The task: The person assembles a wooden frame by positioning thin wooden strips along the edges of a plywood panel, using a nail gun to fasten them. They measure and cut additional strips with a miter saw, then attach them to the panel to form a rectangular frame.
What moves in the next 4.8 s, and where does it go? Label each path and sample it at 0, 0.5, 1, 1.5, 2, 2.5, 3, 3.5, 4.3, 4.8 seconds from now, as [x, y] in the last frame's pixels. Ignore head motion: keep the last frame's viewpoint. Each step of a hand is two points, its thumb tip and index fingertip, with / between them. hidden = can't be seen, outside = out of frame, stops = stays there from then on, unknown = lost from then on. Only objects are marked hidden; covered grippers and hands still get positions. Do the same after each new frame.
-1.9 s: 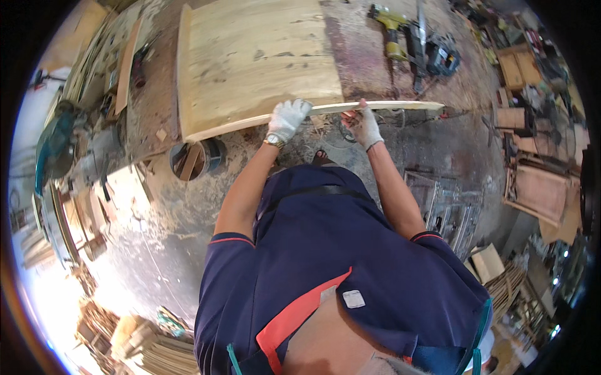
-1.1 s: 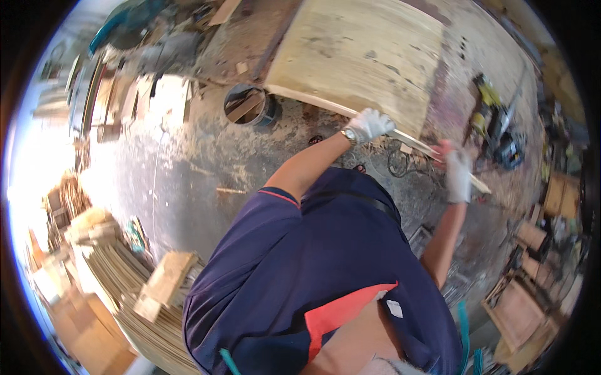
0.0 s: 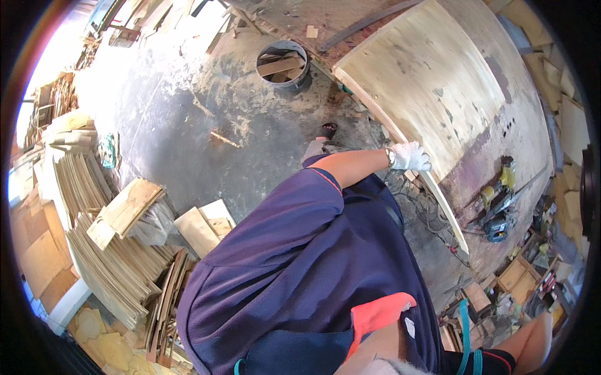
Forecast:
blue marker pen: hidden [439, 172] [407, 176] [415, 185] [424, 206] [418, 193] [412, 184] [411, 179] [413, 181] [408, 177]
left hand: [417, 166]/[425, 166] [414, 175]/[421, 162] [407, 166]/[414, 160] [414, 163]/[414, 158] [403, 162]/[409, 154] [402, 154]/[406, 146] [399, 148]/[404, 142] [400, 146]/[404, 141] [404, 148]/[405, 142] [399, 145]/[403, 139]
right hand: [563, 296]/[568, 284] [443, 171]/[435, 171] [412, 168]/[403, 170] [417, 186]/[409, 191] [431, 205]/[422, 203] [426, 190]/[419, 183] [409, 187]/[411, 183] [411, 179]/[414, 174] [413, 181]/[415, 177] [405, 180]/[409, 174]

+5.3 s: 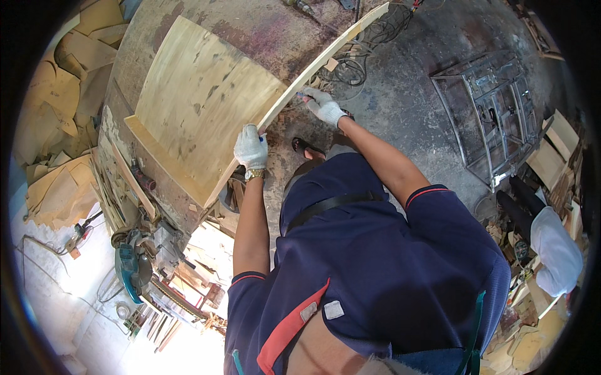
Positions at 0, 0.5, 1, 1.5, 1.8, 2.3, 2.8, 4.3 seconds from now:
long pale wooden strip: [277, 108] [277, 109] [276, 109] [275, 110] [276, 109] [278, 106] [279, 122] [233, 272]
blue marker pen: [305, 97] [303, 99] [304, 97] [303, 96] [303, 97] [321, 103] [271, 138] [232, 273]
left hand: [262, 133]/[254, 129] [262, 131]/[254, 130] [262, 131]/[254, 130] [261, 129]/[253, 132] [261, 130]/[253, 132] [257, 121]/[253, 123] [262, 139]/[264, 152] [233, 269]/[229, 265]
right hand: [306, 100]/[301, 93] [311, 105]/[307, 98] [307, 97]/[300, 88] [306, 99]/[299, 92] [308, 100]/[301, 92] [325, 110]/[324, 101] [277, 146]/[277, 136] [237, 277]/[236, 272]

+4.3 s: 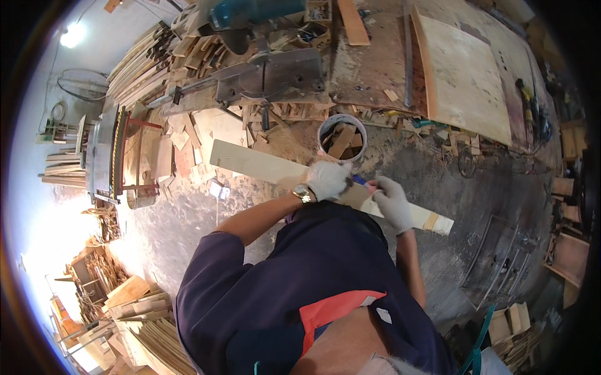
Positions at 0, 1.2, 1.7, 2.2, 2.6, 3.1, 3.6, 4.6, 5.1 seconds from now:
long pale wooden strip: [333, 186] [238, 90] [241, 87] [236, 91] [304, 127] [265, 116] [265, 85] [268, 76] [268, 76]
teal miter saw: [249, 19] [249, 19] [249, 19] [249, 19] [249, 19] [249, 19] [249, 19] [279, 49] [293, 55]
left hand: [345, 181]/[340, 174] [243, 85]/[241, 84] [242, 94]/[232, 80] [226, 109]/[222, 99] [239, 151]/[246, 136] [207, 137]/[193, 109] [233, 110]/[230, 90] [251, 89]/[248, 79] [250, 89]/[248, 80]

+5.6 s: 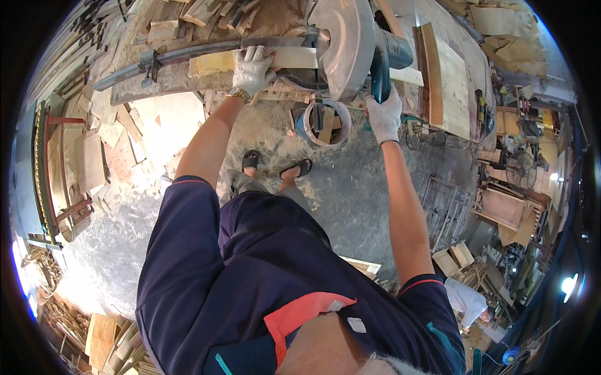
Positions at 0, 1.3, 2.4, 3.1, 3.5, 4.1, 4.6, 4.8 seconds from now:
long pale wooden strip: [302, 58] [300, 62] [373, 66] [379, 71] stops
teal miter saw: [359, 52] [357, 57] [372, 35] [353, 49] [366, 37] outside stops
wood offcut with yellow patch: hidden hidden hidden [271, 57] [273, 63] [248, 121] [250, 154] [254, 157]
left hand: [275, 68]/[273, 55] [275, 72]/[273, 59] [256, 66]/[249, 53] [258, 66]/[247, 56] [253, 80]/[248, 63] [237, 148]/[233, 151] [251, 181]/[249, 181] [255, 175]/[252, 175]
right hand: [372, 96]/[379, 90] [365, 104]/[371, 98] [391, 68]/[396, 71] [359, 101]/[369, 94] [380, 79]/[388, 73] [359, 66]/[354, 65] [310, 77]/[317, 69] [313, 82]/[321, 62]

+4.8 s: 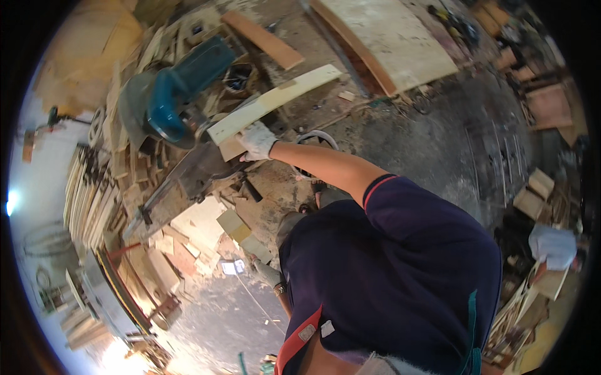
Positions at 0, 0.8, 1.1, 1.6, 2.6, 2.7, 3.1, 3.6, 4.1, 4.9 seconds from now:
plywood panel with edge strip: [390, 39] [390, 39] [390, 39] [390, 39] [390, 42] [387, 43] [384, 48] [402, 39] [410, 9] [409, 3]
wood offcut with yellow patch: [244, 236] [292, 219] [310, 192] [348, 146] hidden hidden hidden hidden hidden hidden
small wood block: [233, 147] [287, 207] [310, 181] [348, 136] hidden hidden hidden hidden hidden hidden
left hand: [250, 250]/[252, 248] [288, 238]/[293, 236] [303, 210]/[308, 211] [344, 151]/[338, 148] [351, 58]/[325, 55] [344, 62]/[321, 59] [331, 73]/[317, 69] [366, 78]/[360, 76] [393, 62]/[378, 68] [347, 17]/[331, 20]
right hand: [242, 157]/[240, 134] [294, 207]/[292, 209] [312, 186]/[325, 174] [400, 168]/[400, 165] [446, 78]/[442, 83] [445, 77]/[441, 83] [448, 79]/[439, 85] [464, 59]/[459, 64] [476, 4]/[472, 7] [500, 23]/[494, 17]

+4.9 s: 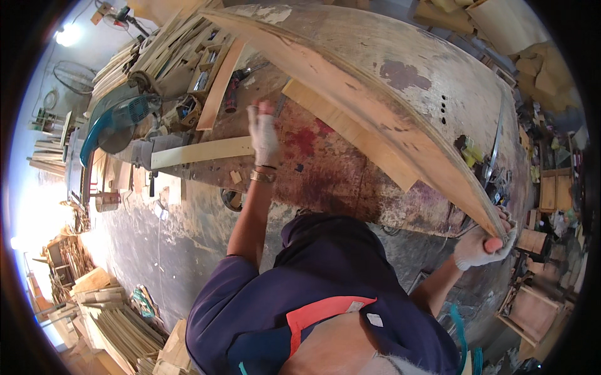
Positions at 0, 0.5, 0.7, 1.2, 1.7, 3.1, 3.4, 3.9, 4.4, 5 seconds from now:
long pale wooden strip: [202, 151] [202, 151] [202, 151] [202, 151] [202, 151] [206, 153] [241, 171] [312, 212] [313, 218] [324, 213]
plywood panel with edge strip: [371, 117] [368, 119] [369, 116] [399, 109] [375, 141] [359, 160] stops
left hand: [257, 107]/[255, 100] [218, 72]/[220, 65] [221, 68]/[223, 62] [276, 99]/[261, 102] [308, 132]/[298, 129] [218, 164]/[218, 142] [243, 186]/[249, 160] [284, 186]/[285, 166] [250, 167]/[255, 161] [254, 165]/[261, 154]
right hand: [499, 236]/[505, 218] [488, 222]/[491, 210] [483, 213]/[492, 208] [495, 166]/[490, 161] [453, 178]/[445, 180] [360, 249]/[357, 246] [359, 246]/[370, 228] [363, 256]/[363, 251] [364, 257]/[366, 252] [372, 249]/[370, 248]

